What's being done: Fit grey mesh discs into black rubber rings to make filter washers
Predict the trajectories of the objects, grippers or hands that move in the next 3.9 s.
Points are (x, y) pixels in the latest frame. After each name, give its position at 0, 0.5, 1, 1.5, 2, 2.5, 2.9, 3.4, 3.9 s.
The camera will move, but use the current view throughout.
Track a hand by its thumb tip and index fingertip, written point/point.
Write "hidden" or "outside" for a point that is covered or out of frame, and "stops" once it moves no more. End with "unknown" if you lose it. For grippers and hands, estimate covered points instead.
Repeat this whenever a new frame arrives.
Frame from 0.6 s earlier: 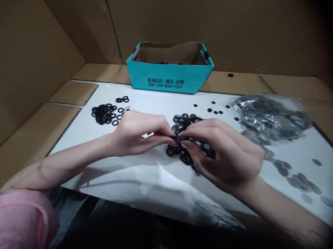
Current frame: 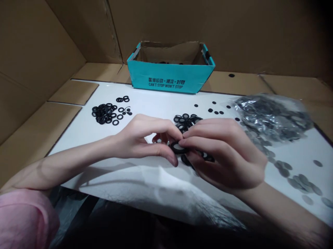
left hand: (184, 169)/(179, 150) (182, 165)/(177, 154) (186, 160)/(177, 142) (186, 168)/(182, 145) (190, 167)/(181, 149) (174, 139)/(163, 145) (154, 114)/(151, 94) (116, 103)/(112, 100) (122, 110)/(122, 105)
right hand: (187, 143)/(179, 154) (184, 146)/(179, 155) (187, 140)/(183, 141) (175, 152)/(176, 154) (174, 155)/(174, 151) (170, 148)/(171, 139) (207, 141)/(203, 130) (272, 152)/(272, 137) (277, 176)/(282, 169)

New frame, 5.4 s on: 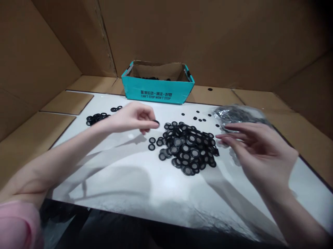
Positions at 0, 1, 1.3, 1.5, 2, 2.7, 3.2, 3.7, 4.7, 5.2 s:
black rubber ring: (157, 123) (178, 132) (179, 133) (180, 133) (183, 136) (180, 131) (174, 139) (177, 137) (177, 133) (181, 136)
grey mesh disc: (221, 131) (180, 134) (180, 134) (181, 134) (183, 137) (180, 131) (175, 140) (178, 138) (180, 137) (181, 136)
left hand: (158, 128)/(152, 126) (182, 139)/(178, 136) (183, 140)/(180, 137) (183, 137)/(179, 138) (186, 141)/(178, 142) (184, 136)/(177, 138) (177, 147)/(171, 146) (182, 147)/(173, 145) (176, 139)/(173, 143) (183, 146)/(179, 135)
right hand: (223, 139)/(226, 130) (183, 129)/(184, 136) (182, 130)/(185, 140) (182, 131)/(187, 143) (185, 133)/(189, 145) (182, 132)/(188, 145) (179, 138)/(183, 150) (182, 134)/(185, 147) (181, 134)/(182, 144) (184, 130)/(182, 144)

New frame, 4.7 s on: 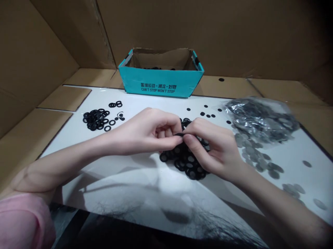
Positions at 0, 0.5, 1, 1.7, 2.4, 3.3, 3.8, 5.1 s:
black rubber ring: (180, 135) (185, 138) (177, 136) (185, 142) hidden hidden hidden hidden
left hand: (179, 142)/(175, 147) (187, 151)/(182, 137) (178, 138)/(182, 137) (190, 154)/(185, 141) (177, 140)/(184, 117) (98, 80)/(79, 99) unknown
right hand: (185, 136)/(186, 148) (189, 132)/(187, 148) (182, 137)/(183, 150) (185, 136)/(180, 150) (192, 132)/(186, 127) (287, 183)/(303, 195) (297, 177)/(288, 174) (257, 150)/(261, 148)

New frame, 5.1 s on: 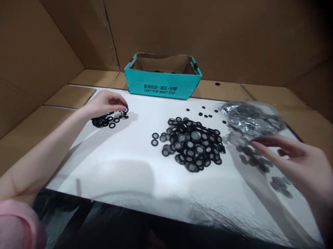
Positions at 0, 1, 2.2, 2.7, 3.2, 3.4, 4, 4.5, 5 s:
black rubber ring: (125, 110) (187, 139) (191, 149) (188, 149) (187, 148) (183, 148) (183, 150) (185, 150) (187, 152)
grey mesh disc: (248, 141) (191, 142) (191, 149) (188, 149) (188, 149) (184, 149) (185, 152) (186, 152) (189, 150)
left hand: (127, 110)/(126, 108) (191, 147)/(183, 138) (193, 156)/(185, 153) (188, 154)/(184, 151) (188, 157)/(181, 154) (183, 154)/(180, 154) (186, 156)/(181, 155) (189, 157)/(181, 157) (189, 161)/(182, 159)
right hand: (250, 146)/(253, 145) (194, 143)/(200, 133) (196, 149)/(194, 160) (193, 149)/(193, 159) (193, 149)/(191, 158) (189, 149)/(190, 158) (190, 152)/(190, 161) (190, 154)/(190, 161) (192, 154)/(193, 161)

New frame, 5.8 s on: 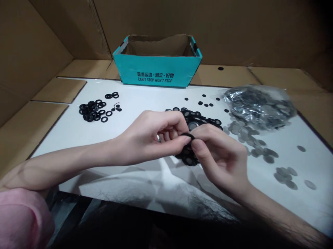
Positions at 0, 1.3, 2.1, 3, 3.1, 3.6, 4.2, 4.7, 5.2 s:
black rubber ring: (187, 137) (183, 142) (187, 138) (186, 141) (192, 143) (192, 144) (193, 143) (187, 143) (190, 143)
grey mesh disc: (188, 139) hidden (187, 138) (191, 142) (192, 143) (192, 143) (193, 143) (191, 143) (190, 144)
left hand: (187, 140)/(181, 143) (185, 149)/(179, 148) (184, 143)/(184, 142) (189, 147)/(182, 147) (195, 153)/(188, 143) (193, 155)/(191, 150) (195, 156)/(189, 147) (183, 147)/(182, 150) (187, 150)/(198, 144)
right hand: (192, 140)/(190, 151) (189, 142)/(189, 152) (191, 140)/(187, 144) (191, 143)/(188, 152) (196, 139)/(189, 152) (192, 139)/(181, 151) (192, 141)/(186, 145) (187, 147)/(184, 152) (191, 143)/(190, 151)

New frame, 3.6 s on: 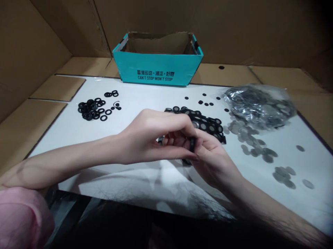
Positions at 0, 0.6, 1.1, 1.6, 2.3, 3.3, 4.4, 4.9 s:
left hand: (193, 155)/(192, 149) (196, 156)/(189, 147) (183, 146)/(182, 149) (187, 149)/(199, 144) (192, 149)/(193, 140) (145, 100)/(141, 105) (107, 103)/(105, 100) (107, 104)/(103, 100)
right hand: (193, 138)/(182, 150) (193, 140)/(187, 144) (188, 146)/(184, 151) (192, 142)/(190, 150) (194, 135)/(185, 150) (200, 125)/(202, 135) (247, 135)/(247, 129) (263, 161)/(266, 157)

